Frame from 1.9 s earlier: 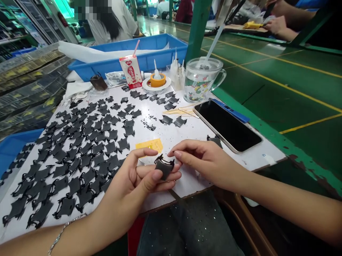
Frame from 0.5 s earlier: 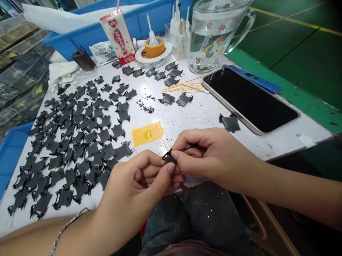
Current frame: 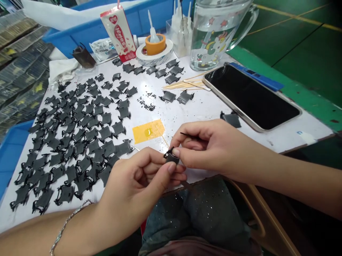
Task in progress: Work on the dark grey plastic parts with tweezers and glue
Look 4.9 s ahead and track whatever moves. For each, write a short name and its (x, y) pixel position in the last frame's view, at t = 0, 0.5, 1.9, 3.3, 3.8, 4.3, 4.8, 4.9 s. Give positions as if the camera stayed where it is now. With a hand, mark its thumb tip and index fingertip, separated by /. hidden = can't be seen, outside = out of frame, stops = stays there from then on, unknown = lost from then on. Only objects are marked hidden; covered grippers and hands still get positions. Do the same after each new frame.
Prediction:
dark grey plastic part: (172, 157) (168, 157) (167, 156) (169, 150) (167, 149) (174, 155) (170, 148) (170, 148)
thin black stick: (190, 137) (180, 132) (199, 145) (201, 140) (198, 141) (202, 143) stops
left hand: (181, 165)/(176, 173) (175, 156)/(168, 164) (170, 156)/(166, 170) (169, 147)/(168, 160) (168, 146)/(166, 159) (178, 155)/(173, 169) (170, 143)/(168, 158) (170, 143)/(168, 158)
right hand: (174, 155)/(172, 153) (180, 133)/(167, 131) (179, 157)/(174, 165) (178, 155)/(182, 162) (175, 152)/(178, 159) (180, 164)/(189, 167) (175, 155)/(180, 159) (175, 153)/(180, 158)

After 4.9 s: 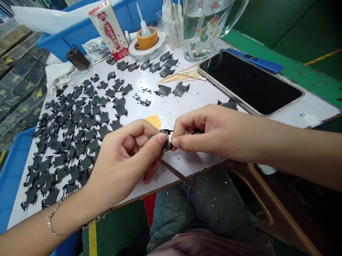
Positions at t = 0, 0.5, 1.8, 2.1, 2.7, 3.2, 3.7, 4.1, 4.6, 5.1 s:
dark grey plastic part: (166, 141) (163, 137) (166, 139) (168, 139) (173, 146) (161, 132) (162, 134) (163, 135) (163, 136) (174, 149)
left hand: (164, 135)/(163, 150) (162, 132)/(161, 146) (167, 136)/(165, 148) (168, 136)/(166, 147) (175, 137)/(173, 151) (161, 125)/(161, 138) (162, 128)/(161, 142) (163, 129)/(161, 141) (164, 132)/(162, 144) (176, 144)/(171, 158)
right hand: (171, 145)/(177, 150) (171, 141)/(175, 149) (173, 144)/(179, 150) (171, 145)/(180, 150) (174, 153)/(187, 158) (164, 139)/(172, 147) (167, 137)/(171, 147) (171, 140)/(174, 148) (170, 141)/(176, 148) (179, 157)/(194, 158)

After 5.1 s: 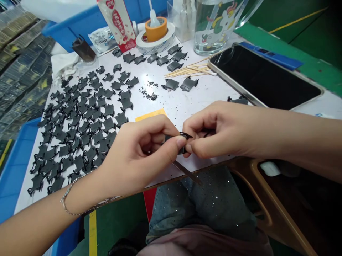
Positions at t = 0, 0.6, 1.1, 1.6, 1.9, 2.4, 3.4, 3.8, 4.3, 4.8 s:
dark grey plastic part: (183, 143) (171, 143) (164, 176) (152, 162) (157, 155) (160, 148) (162, 148) (162, 148) hidden hidden
metal tweezers: (184, 169) (184, 169) (184, 169) (155, 146) (229, 111) (235, 125) (215, 132) (218, 137) (208, 92) (188, 85)
thin black stick: (208, 132) hidden hidden (186, 115) stops
left hand: (185, 138)/(180, 151) (176, 134)/(168, 150) (160, 171)/(158, 184) (149, 165)/(147, 168) (155, 161)/(148, 158) (153, 151)/(157, 154) (146, 162)/(158, 154) (148, 159)/(158, 155) (150, 152)/(163, 147) (155, 160)/(166, 160)
right hand: (186, 152)/(203, 153) (175, 154)/(206, 158) (190, 106)/(174, 81) (173, 172)/(167, 159) (182, 123)/(161, 119) (183, 142)/(190, 138) (177, 149)/(186, 144) (176, 151)/(181, 148) (170, 100)/(172, 96) (162, 92)/(163, 91)

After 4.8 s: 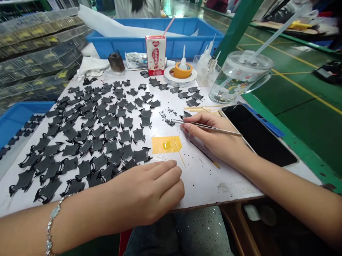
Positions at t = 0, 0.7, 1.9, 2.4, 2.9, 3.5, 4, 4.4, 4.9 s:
metal tweezers: (208, 128) (211, 128) (237, 144) (225, 161) (231, 197) (223, 159) (235, 162) (218, 162) (219, 164)
tiny black plastic piece: hidden hidden hidden hidden (167, 161) (171, 152) (174, 144) (168, 146) (169, 147)
left hand: (178, 190)/(177, 188) (176, 191)/(177, 189) (163, 160)/(172, 155) (167, 159)/(167, 160) (165, 160)/(162, 162) (170, 165)/(166, 163) (177, 174)/(168, 162) (181, 248)/(158, 234) outside/(143, 239)
right hand: (184, 125)/(183, 123) (186, 125)/(185, 123) (196, 137)/(197, 140) (190, 160)/(192, 161) (190, 181)/(179, 177) (191, 157)/(192, 159) (192, 150)/(194, 151) (184, 152)/(183, 153) (184, 153)/(183, 155)

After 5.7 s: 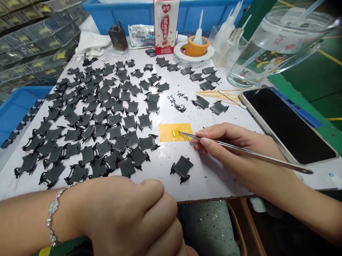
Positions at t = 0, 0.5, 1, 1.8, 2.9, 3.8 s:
dark grey plastic part: (182, 168) (183, 164) (178, 149) (176, 150) (175, 153) (174, 154)
metal tweezers: (246, 151) (256, 140) (249, 156) (241, 157) (237, 158) (237, 151)
tiny black plastic piece: (179, 132) (185, 128) (179, 143) stops
left hand: (171, 224)/(158, 240) (193, 204)/(182, 187) (175, 179)/(180, 163) (179, 181)/(181, 165) (177, 188)/(184, 164) (179, 189)/(183, 165)
right hand: (198, 139)/(196, 141) (210, 128)/(211, 131) (202, 149)/(206, 151) (199, 150)/(199, 153) (200, 155)/(200, 155) (203, 153)/(204, 150)

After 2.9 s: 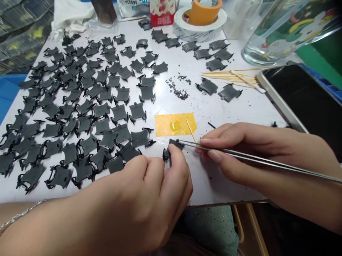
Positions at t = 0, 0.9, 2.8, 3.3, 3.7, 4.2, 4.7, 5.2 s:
metal tweezers: (258, 159) (260, 151) hidden hidden (241, 164) (252, 168) (286, 167) outside
right hand: (205, 153)/(205, 154) (210, 152)/(211, 148) unknown

